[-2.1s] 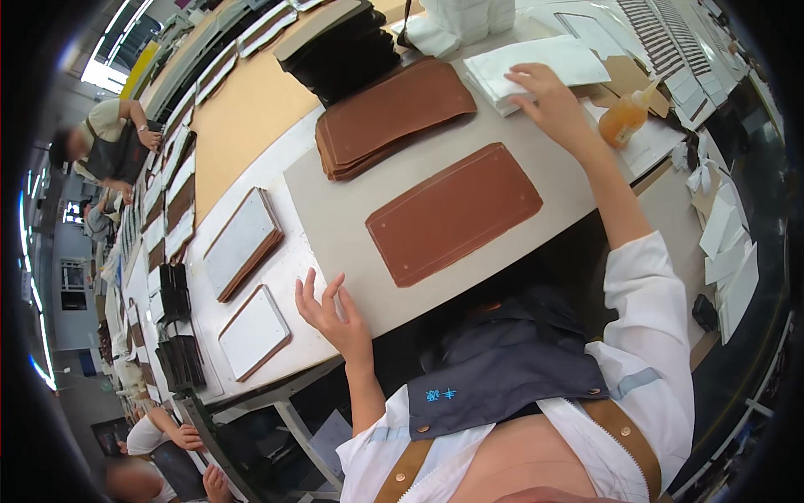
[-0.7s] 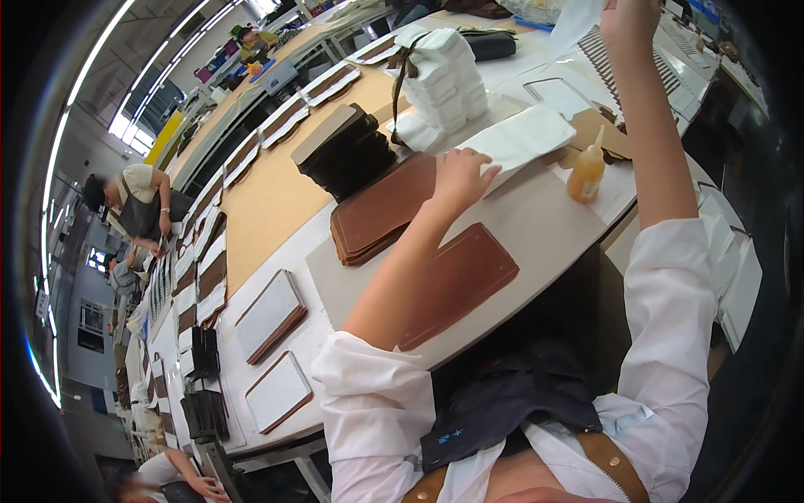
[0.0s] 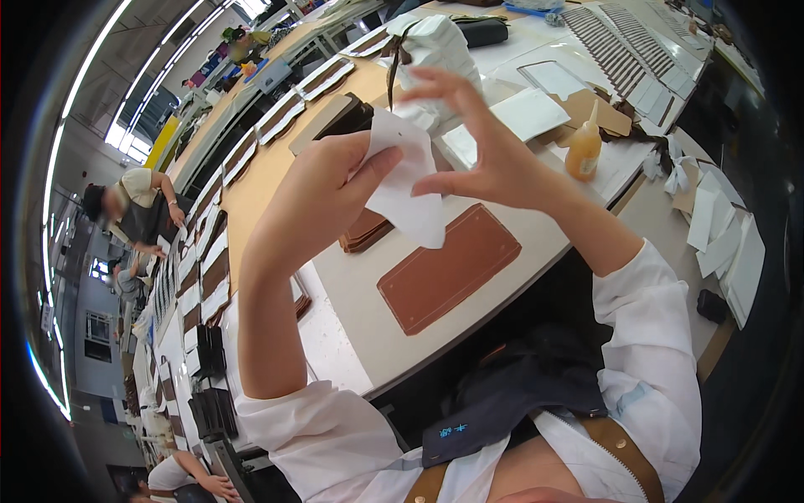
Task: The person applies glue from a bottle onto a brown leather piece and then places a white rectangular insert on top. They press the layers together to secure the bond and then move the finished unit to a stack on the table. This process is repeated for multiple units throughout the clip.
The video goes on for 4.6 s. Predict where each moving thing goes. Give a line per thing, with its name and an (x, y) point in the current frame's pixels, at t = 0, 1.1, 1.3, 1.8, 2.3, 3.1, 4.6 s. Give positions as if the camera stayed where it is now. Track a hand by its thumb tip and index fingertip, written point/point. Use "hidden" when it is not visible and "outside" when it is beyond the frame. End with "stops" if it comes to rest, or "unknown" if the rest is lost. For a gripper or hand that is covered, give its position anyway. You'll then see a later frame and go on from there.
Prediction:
white rectangular insert: (404, 176) (436, 264) (443, 272) stops
left hand: (386, 157)/(371, 171) (370, 289)/(379, 282) (390, 304)/(382, 288) (402, 308)/(394, 293) (403, 306)/(393, 295) stops
right hand: (412, 183)/(404, 100) (487, 221)/(478, 217) (495, 224)/(487, 223) (495, 222)/(489, 219) (494, 222)/(489, 220) (493, 220)/(493, 219) (499, 226)/(494, 216)

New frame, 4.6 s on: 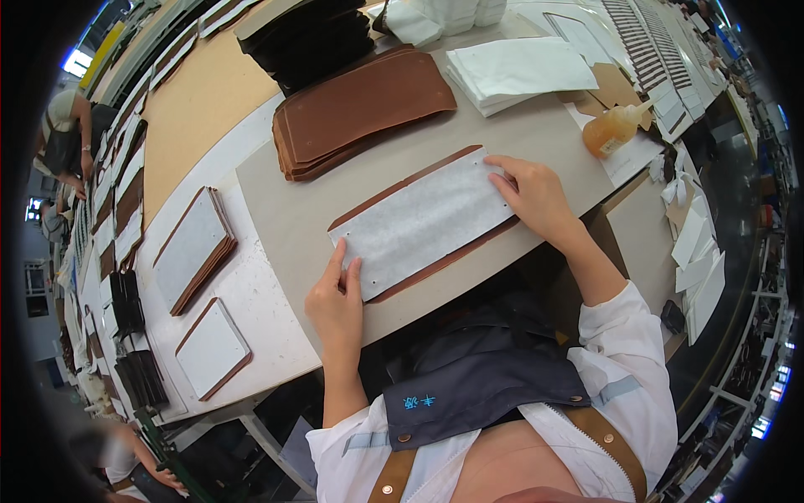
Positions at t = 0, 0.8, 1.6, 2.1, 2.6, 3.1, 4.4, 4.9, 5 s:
left hand: (355, 264)/(341, 243) (354, 266)/(342, 241) (352, 265)/(342, 239) (339, 267)/(332, 244) (315, 284)/(311, 264) (306, 285)/(306, 264) (348, 239)/(326, 216) (331, 221)/(327, 215) (328, 227)/(324, 222)
right hand: (496, 178)/(491, 164) (500, 180)/(492, 161) (490, 228)/(488, 181) (474, 236)/(481, 170) (467, 229)/(495, 154) (372, 342)/(346, 263) (497, 181)/(517, 126) (509, 178)/(519, 135) (511, 177)/(521, 135)

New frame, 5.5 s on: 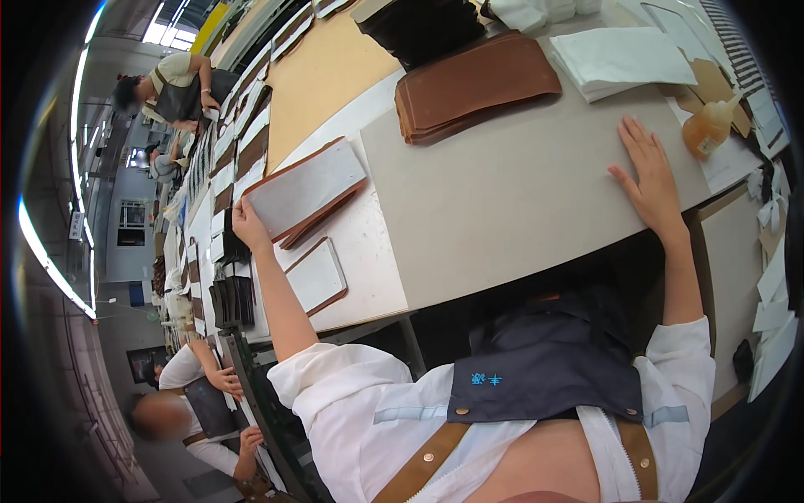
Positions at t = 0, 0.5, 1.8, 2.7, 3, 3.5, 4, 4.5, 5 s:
brown leather piece: (479, 82) (479, 82) (516, 140) (533, 194) stops
amber glue bottle: (708, 128) (708, 128) (708, 128) (722, 155) (700, 154) (674, 149) (665, 150) stops
left hand: (244, 196)/(250, 197) (262, 185)/(256, 183) (505, 171)/(500, 171) (591, 214)/(589, 157) (596, 211)/(589, 150) (592, 196)/(585, 139) (386, 158)/(387, 147) (360, 165)/(363, 156) (355, 164)/(363, 155)
right hand: (615, 166)/(624, 125) (616, 167)/(624, 127) (717, 149)/(673, 124) (732, 174)/(746, 156) (709, 168)/(728, 152) (665, 152)/(703, 139) (662, 147)/(693, 139) stops

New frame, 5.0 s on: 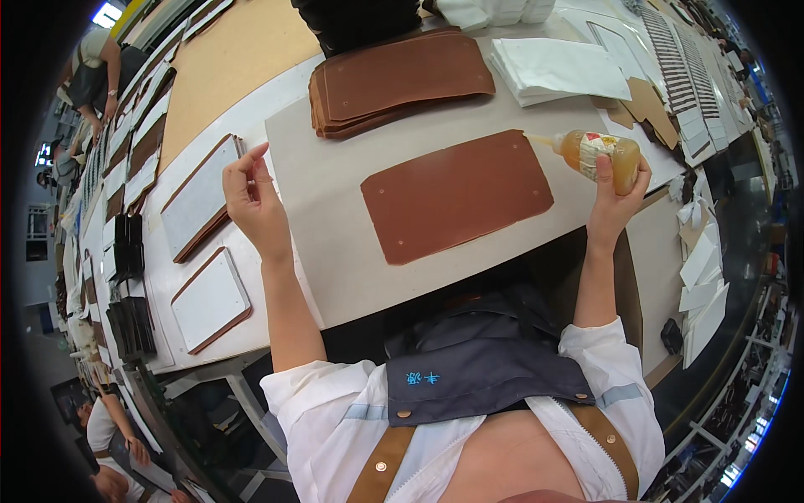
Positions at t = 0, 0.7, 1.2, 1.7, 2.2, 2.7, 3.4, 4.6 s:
amber glue bottle: (599, 157) (590, 159) (554, 164) (488, 176) (427, 183) (421, 129) (441, 184) (594, 104)
right hand: (601, 154)/(626, 150) (590, 155)/(620, 149) (546, 167)/(590, 149) (474, 190)/(527, 147) (409, 206)/(456, 146) (420, 133)/(436, 87) (446, 188)/(444, 136) (603, 96)/(603, 77)

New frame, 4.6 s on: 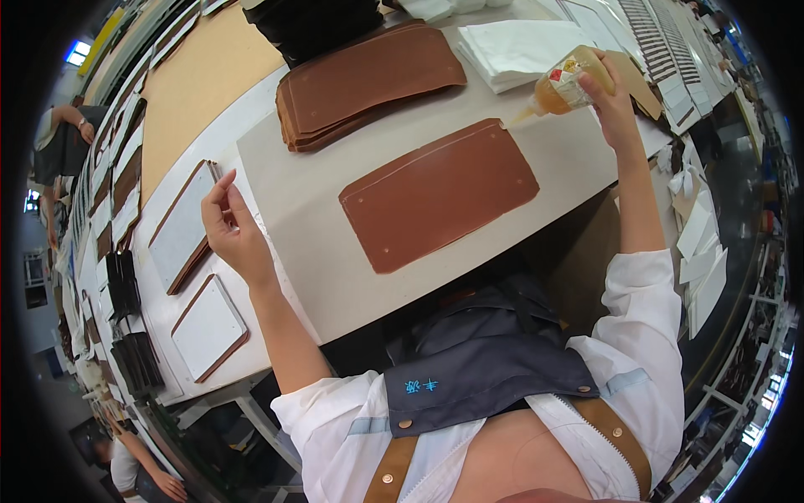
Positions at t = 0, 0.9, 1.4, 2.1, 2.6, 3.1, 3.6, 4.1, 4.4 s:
amber glue bottle: (570, 83) (609, 143) (618, 212) (589, 234) (541, 259) (468, 293) (610, 102) (624, 106) (624, 106)
left hand: (230, 188)/(235, 175) (230, 187)/(235, 174) (227, 187)/(231, 174) (226, 187)/(229, 173) (227, 186)/(231, 174) (226, 187)/(230, 174) (227, 188)/(231, 176) (236, 188)/(240, 176) (253, 178)/(258, 165)
right hand: (579, 73)/(577, 53) (631, 135)/(618, 111) (631, 216)/(640, 200) (582, 243)/(623, 225) (526, 279)/(579, 242) (451, 321)/(498, 270) (635, 117)/(600, 92) (581, 80)/(564, 65) (505, 68)/(506, 62)

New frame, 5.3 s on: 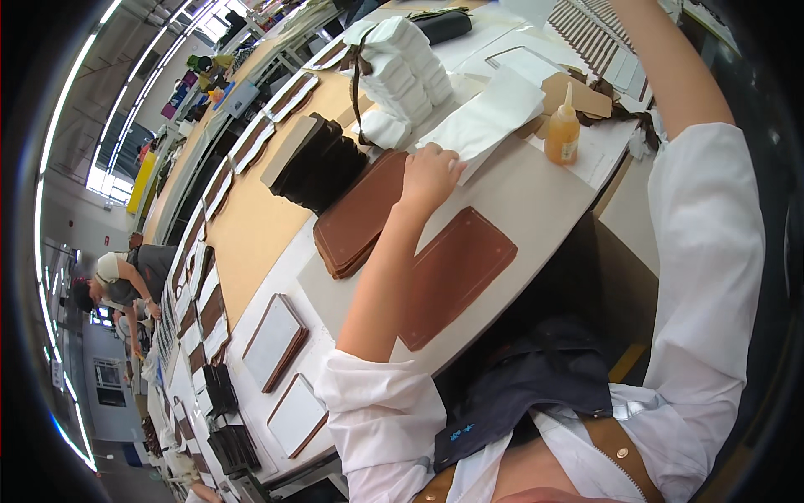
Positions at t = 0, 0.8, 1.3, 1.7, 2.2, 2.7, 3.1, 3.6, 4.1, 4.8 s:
white rectangular insert: (490, 113) (258, 183) (240, 251) (372, 253) (459, 278) (456, 273) (457, 274) (456, 275) (455, 277) (450, 281)
left hand: (461, 168)/(452, 159) (216, 167)/(237, 164) (161, 280)/(168, 260) (312, 308)/(312, 295) (407, 324)/(378, 304) (406, 319)/(391, 309) stops
right hand: outside (280, 218)/(257, 156) (350, 216)/(348, 200) (439, 174)/(437, 183) (498, 215)/(493, 220) (488, 213)/(484, 215) (491, 213)/(486, 213) (491, 213)/(498, 220) (490, 216)/(489, 212) (487, 229)/(483, 218)

